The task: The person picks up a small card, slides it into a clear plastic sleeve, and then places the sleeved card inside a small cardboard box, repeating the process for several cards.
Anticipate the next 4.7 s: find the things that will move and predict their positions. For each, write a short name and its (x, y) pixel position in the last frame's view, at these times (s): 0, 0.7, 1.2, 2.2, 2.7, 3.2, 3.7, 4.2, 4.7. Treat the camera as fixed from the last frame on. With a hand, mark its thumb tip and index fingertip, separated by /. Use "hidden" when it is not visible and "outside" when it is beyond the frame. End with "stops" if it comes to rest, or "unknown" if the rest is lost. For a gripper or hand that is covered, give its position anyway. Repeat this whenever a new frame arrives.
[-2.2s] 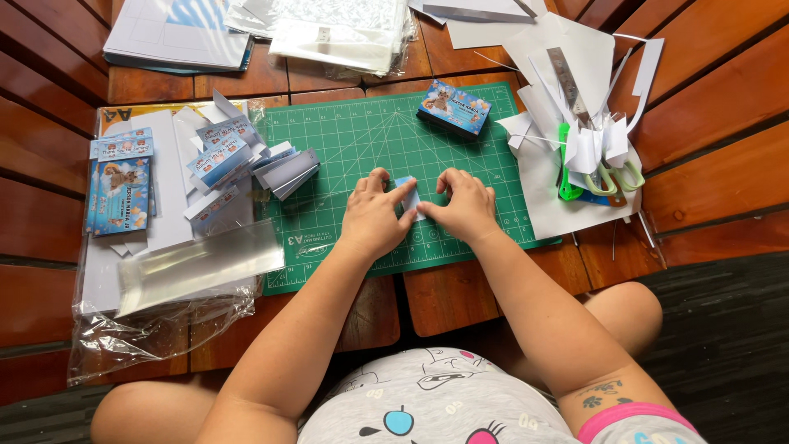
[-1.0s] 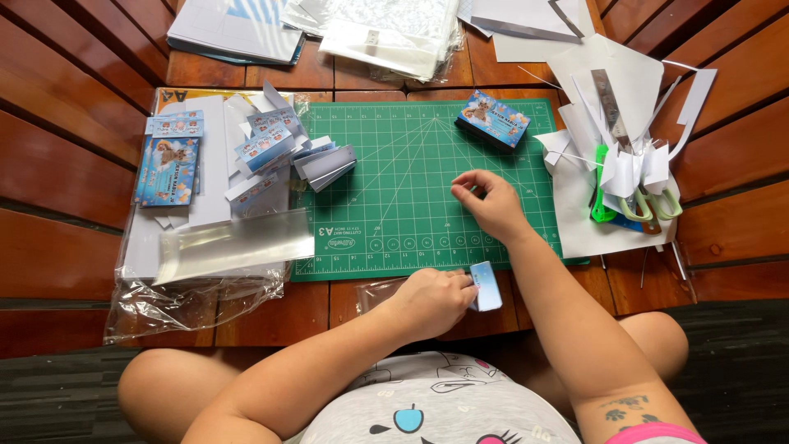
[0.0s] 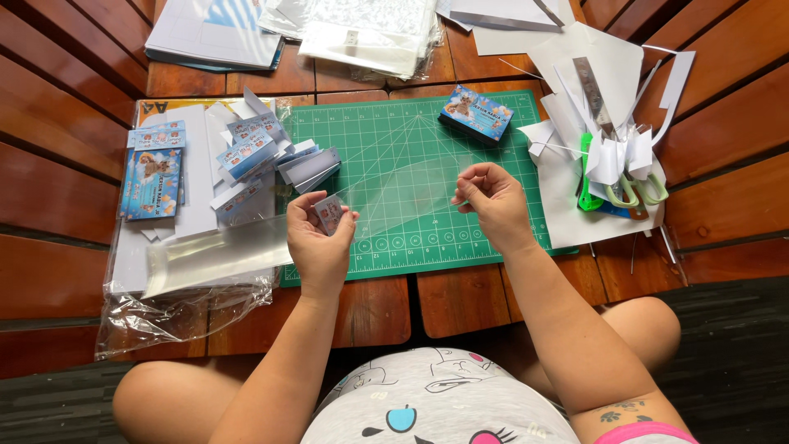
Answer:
clear plastic sleeve with blue header label: (392, 197) (417, 214) (416, 217) (405, 215) (406, 216) (409, 217) (404, 221) stops
blue teddy bear card with black back: (477, 112) (477, 112) (477, 112) (466, 106) (467, 109) (463, 155) (457, 162) (462, 163) (448, 165)
left hand: (352, 214)/(323, 194) (430, 191)/(425, 193) (425, 197)/(422, 197) (416, 198)/(412, 201) (415, 196)/(410, 202) (413, 192)/(414, 198) (421, 187)/(419, 190) (418, 181)/(416, 183) (426, 187)/(420, 188)
right hand: (457, 179)/(461, 177) (437, 199)/(446, 195) (450, 184)/(443, 196) (477, 123)/(477, 122) (487, 94)/(491, 95) (478, 161)/(493, 139) (473, 172)/(500, 135) (480, 173)/(506, 135) (464, 172)/(482, 132)

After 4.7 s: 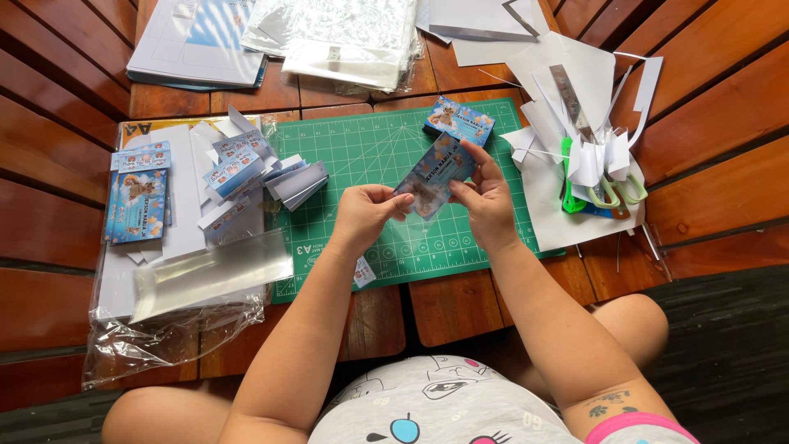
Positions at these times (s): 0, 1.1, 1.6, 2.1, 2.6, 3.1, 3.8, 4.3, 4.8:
clear plastic sleeve with blue header label: (392, 237) (398, 243) (404, 222) (402, 225) (404, 221) (405, 215) (406, 216) (407, 217) (405, 206)
blue teddy bear card with black back: (435, 175) (410, 218) (414, 204) (410, 210) (409, 211) (408, 212) (406, 217) (406, 218) (403, 211)
left hand: (415, 197)/(409, 199) (405, 167)/(401, 173) (422, 196)/(416, 208) (423, 198)/(416, 209) (424, 201)/(417, 208) (410, 216)/(410, 213) (411, 218)/(410, 214) (412, 220)/(411, 216) (410, 210)/(409, 203)
right hand: (451, 182)/(467, 142) (416, 207)/(417, 182) (431, 187)/(440, 172) (428, 196)/(435, 179) (422, 196)/(426, 176) (423, 190)/(424, 175) (423, 188)/(417, 176) (423, 188)/(416, 176) (428, 182)/(442, 127)

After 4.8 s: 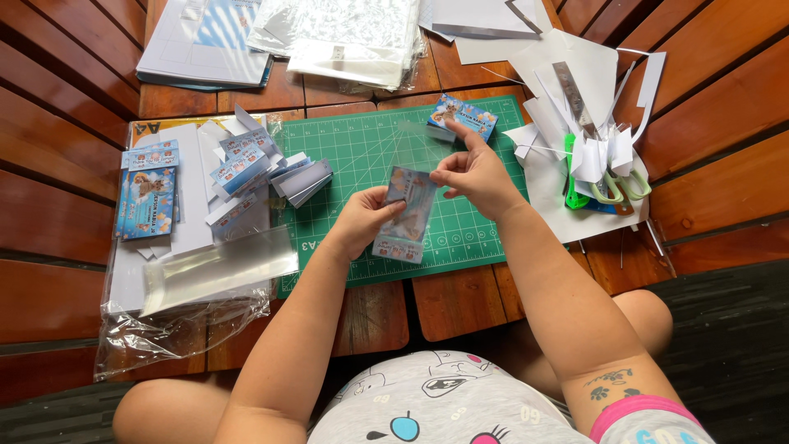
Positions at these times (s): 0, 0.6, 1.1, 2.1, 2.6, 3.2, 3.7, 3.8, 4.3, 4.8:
left hand: (413, 205)/(412, 198) (397, 195)/(414, 195) (412, 244)/(420, 210) (411, 248)/(418, 210) (411, 248)/(418, 211) (411, 248)/(418, 211) (410, 249)/(420, 210) (410, 249)/(420, 210) (418, 257)/(414, 245) (412, 230)/(407, 229)
right hand: (431, 178)/(445, 123) (435, 219)/(430, 213) (420, 268)/(417, 251) (417, 266)/(413, 267) (414, 261)/(415, 262) (481, 250)/(475, 252) (636, 146)/(628, 144) (646, 146)/(638, 129) (518, 194)/(508, 184) (468, 241)/(441, 205)

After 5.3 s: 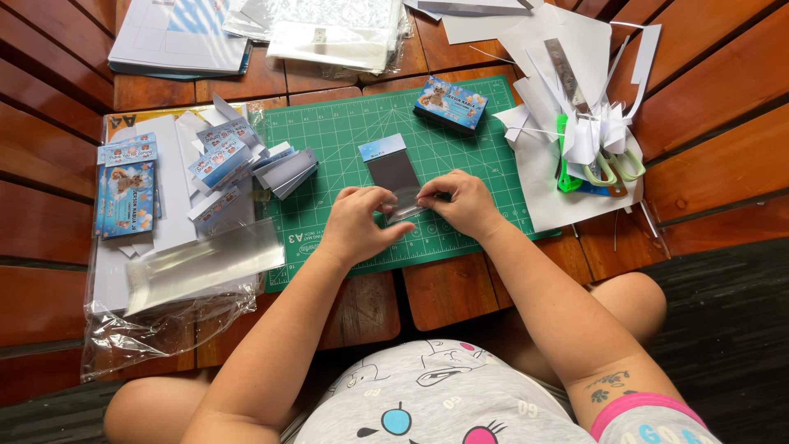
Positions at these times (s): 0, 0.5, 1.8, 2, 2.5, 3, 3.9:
left hand: (406, 224)/(393, 205) (395, 208)/(388, 207) (393, 207)/(393, 204) (394, 208)/(395, 203) (394, 207)/(389, 186) (395, 208)/(391, 181) (391, 205)/(390, 204)
right hand: (419, 202)/(420, 198) (419, 203)/(421, 187) (422, 197)/(433, 172) (423, 198)/(433, 172) (423, 197)/(428, 181) (423, 198)/(423, 169) (423, 197)/(418, 165)

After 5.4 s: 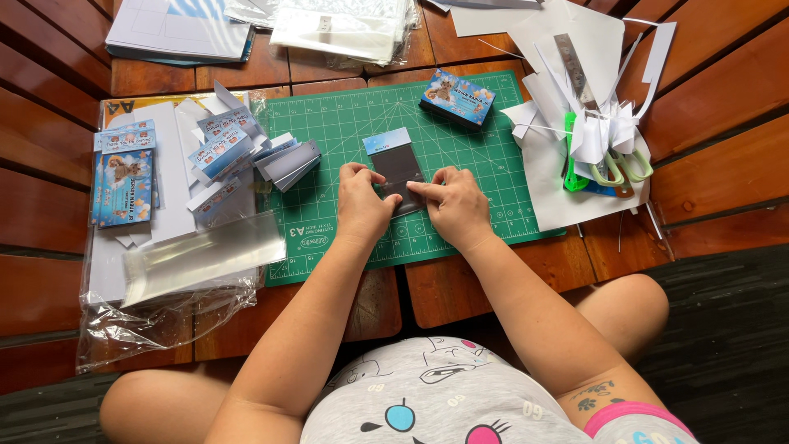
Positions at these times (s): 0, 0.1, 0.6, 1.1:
left hand: (400, 201)/(383, 187) (399, 201)/(373, 169) (385, 208)/(377, 181) (421, 228)/(383, 181)
right hand: (429, 193)/(411, 187) (428, 195)/(407, 185) (443, 192)/(427, 172) (423, 205)/(420, 175)

